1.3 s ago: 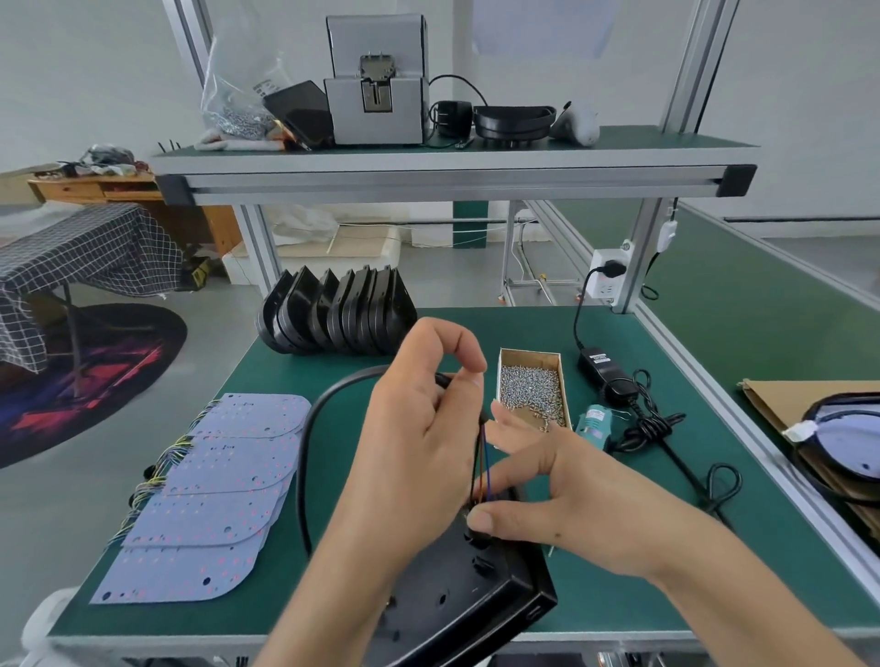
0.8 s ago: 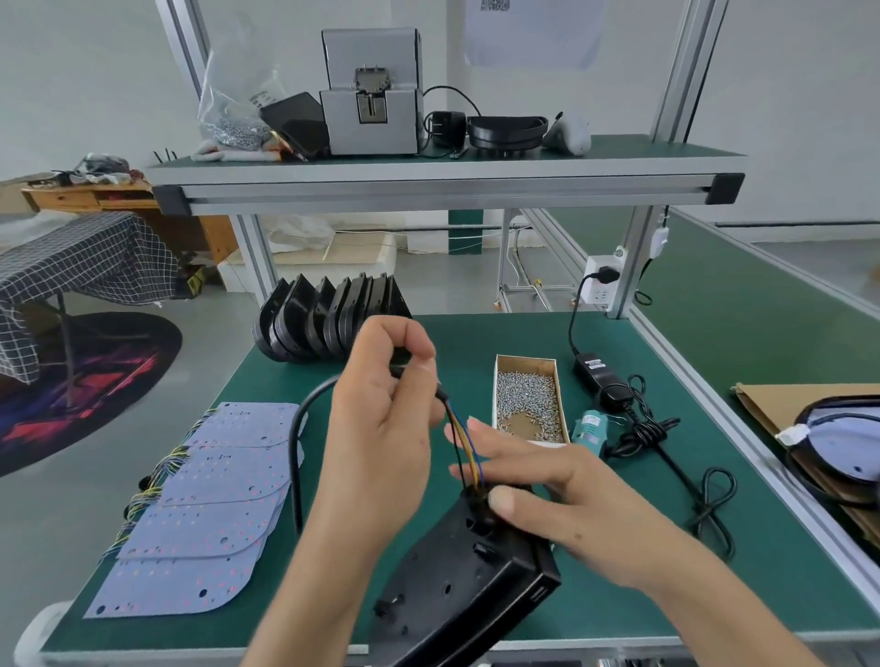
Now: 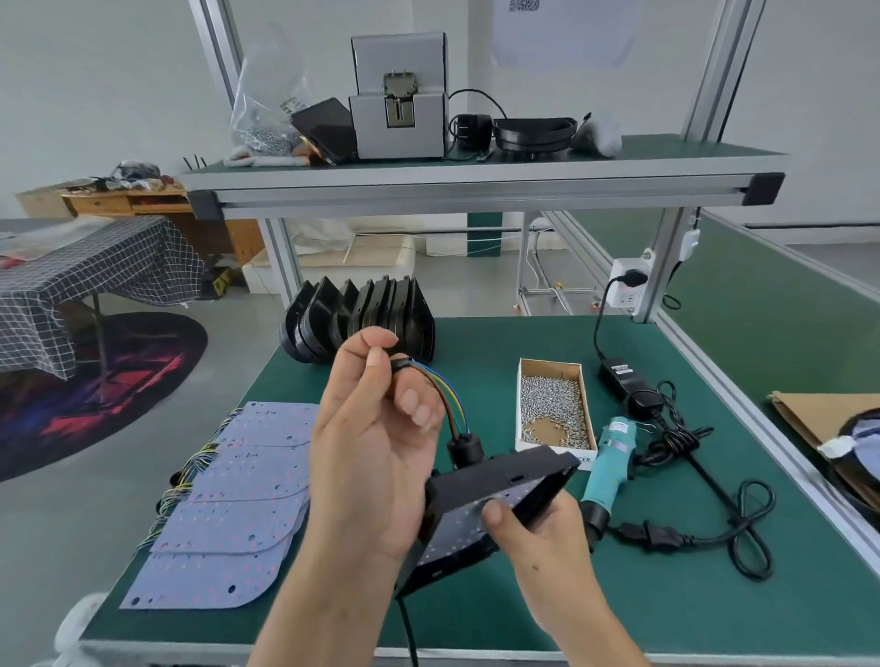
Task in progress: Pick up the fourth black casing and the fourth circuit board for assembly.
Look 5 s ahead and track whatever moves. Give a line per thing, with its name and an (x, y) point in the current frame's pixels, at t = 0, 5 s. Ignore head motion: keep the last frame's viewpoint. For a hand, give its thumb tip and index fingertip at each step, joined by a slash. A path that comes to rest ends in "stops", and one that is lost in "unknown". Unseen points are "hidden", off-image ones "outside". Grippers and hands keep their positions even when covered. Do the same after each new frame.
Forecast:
black casing with circuit board and cable: (481, 516) (511, 557)
left hand: (387, 353)/(397, 350) (468, 493)/(468, 513)

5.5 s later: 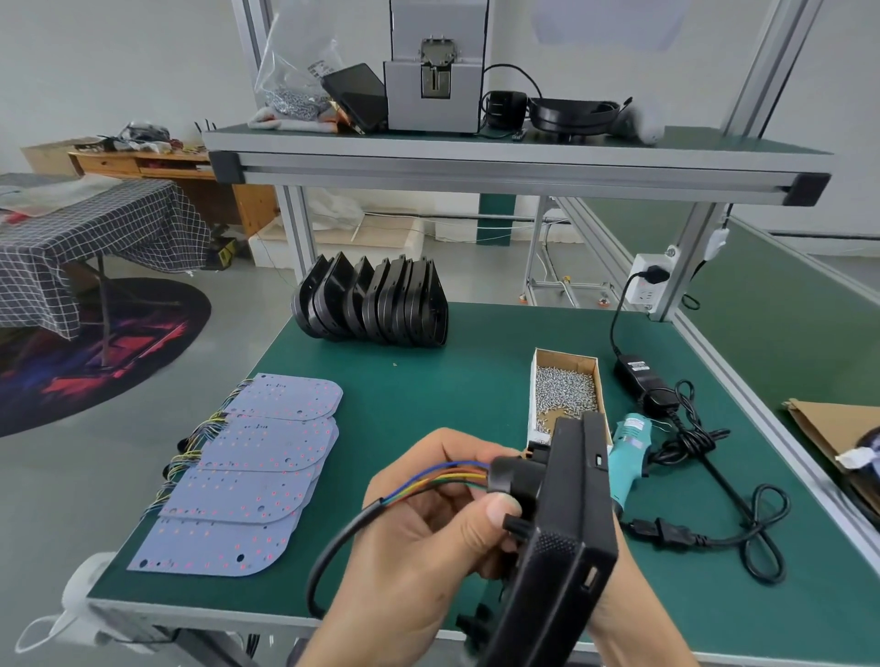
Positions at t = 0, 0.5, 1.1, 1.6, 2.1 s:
black casing with circuit board and cable: (557, 547) (542, 542) (557, 544) (504, 539) (501, 512)

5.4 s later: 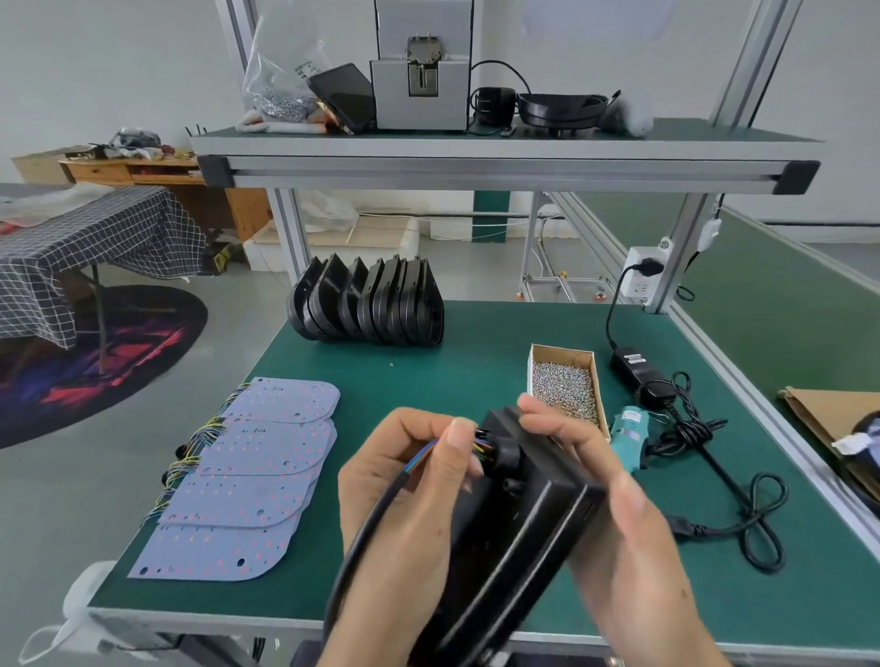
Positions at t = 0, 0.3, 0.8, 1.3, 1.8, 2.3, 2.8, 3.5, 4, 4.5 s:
black casing with circuit board and cable: (512, 536) (554, 534) (547, 557) (553, 562) (539, 537) (535, 453) (506, 504) (502, 507) (499, 518) (495, 520)
left hand: (467, 422)/(471, 443) (530, 431)/(521, 442) (532, 435)/(519, 458) (530, 433)/(520, 461) (505, 405)/(484, 435) (428, 387)/(515, 421) (485, 454)/(487, 437) (475, 436)/(463, 464) (472, 439)/(456, 488) (455, 422)/(411, 494)
right hand: (522, 434)/(519, 420) (555, 462)/(520, 430) (551, 497)/(533, 467) (563, 504)/(546, 479) (640, 454)/(562, 408) (541, 428)/(534, 416) (527, 452)/(540, 501) (533, 455)/(505, 457) (545, 466)/(510, 461) (520, 467)/(529, 535)

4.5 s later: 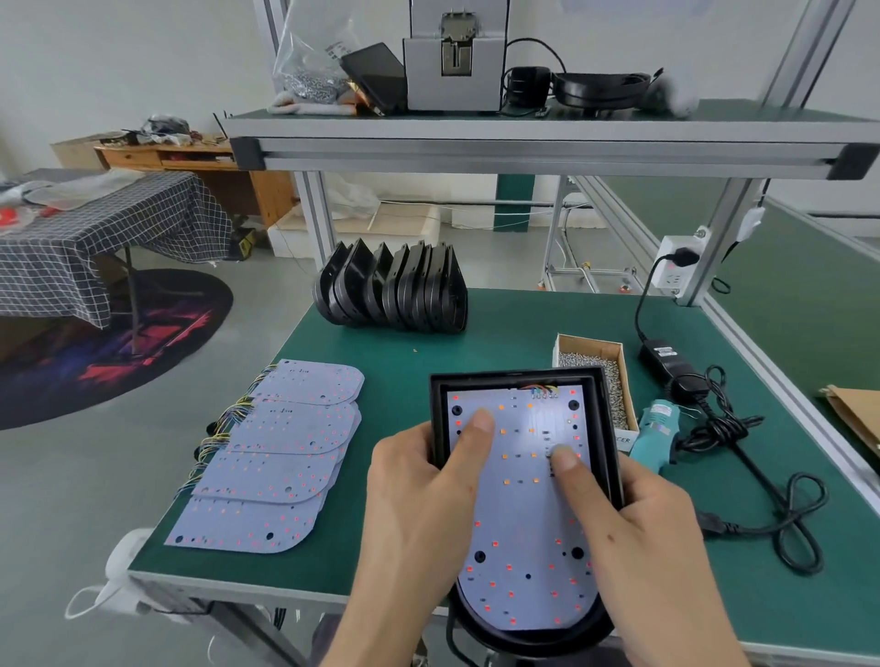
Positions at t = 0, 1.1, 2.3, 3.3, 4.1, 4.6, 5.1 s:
black casing with circuit board and cable: (527, 506) (547, 474) (560, 514) (549, 514) (477, 470) (487, 474) (502, 482)
left hand: (489, 407)/(441, 477) (523, 521)/(531, 489) (489, 418)/(523, 413) (482, 449)/(503, 465) (455, 459)/(446, 453) (465, 458)/(441, 475) (481, 426)/(479, 421)
right hand: (552, 455)/(562, 522) (585, 424)/(582, 477) (583, 465)/(545, 468) (555, 477)/(557, 481) (499, 439)/(504, 468) (531, 437)/(549, 465) (614, 383)/(616, 405)

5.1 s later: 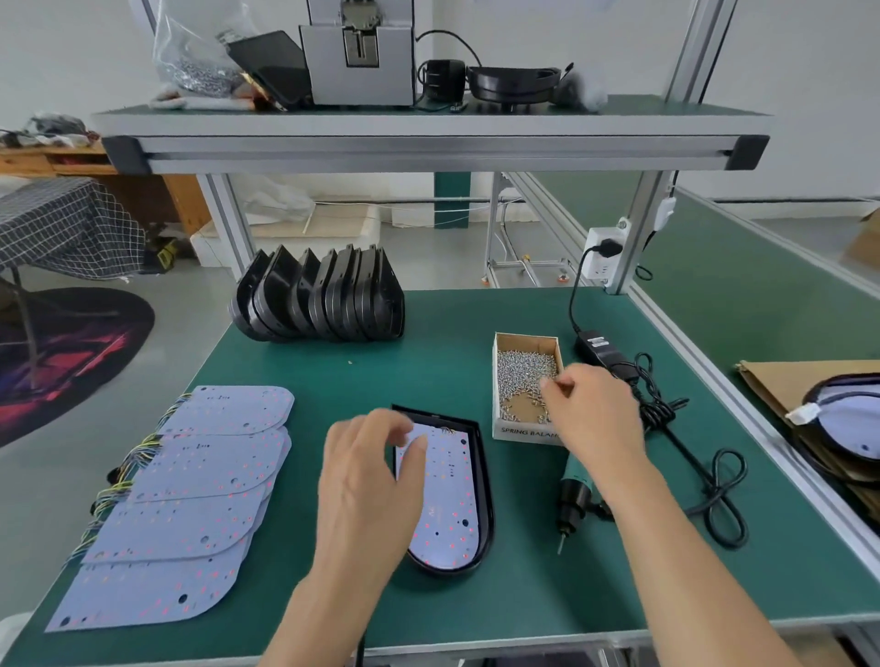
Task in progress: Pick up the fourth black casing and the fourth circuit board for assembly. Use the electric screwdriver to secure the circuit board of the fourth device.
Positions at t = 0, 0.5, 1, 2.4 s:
teal electric screwdriver: (576, 481) (585, 448) (610, 441) (644, 429)
left hand: (416, 443)/(413, 438) (535, 400)/(517, 394) (522, 400)/(514, 399) (546, 379)/(546, 384)
right hand: (551, 380)/(554, 402) (550, 451)/(605, 450) (594, 445)/(602, 438) (599, 421)/(604, 395)

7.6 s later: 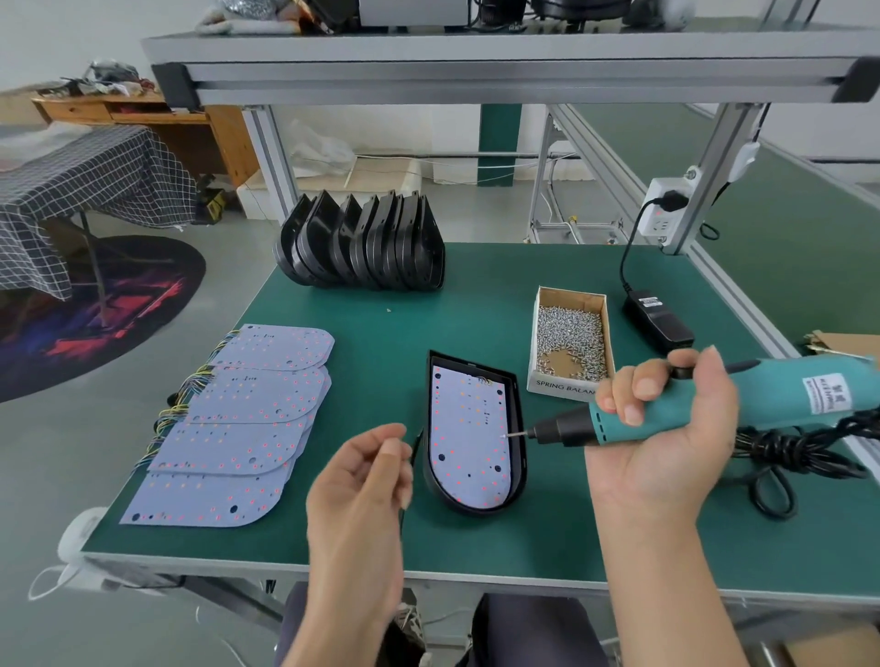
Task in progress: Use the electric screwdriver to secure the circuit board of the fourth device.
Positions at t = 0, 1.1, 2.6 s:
teal electric screwdriver: (715, 404) (630, 410) (600, 389)
small silver screw: (513, 435) (476, 476) (473, 474)
left hand: (392, 448)/(403, 437) (434, 422)/(413, 466) (436, 429)/(413, 469)
right hand: (694, 366)/(677, 384) (575, 374)/(574, 380) (545, 356)/(551, 374)

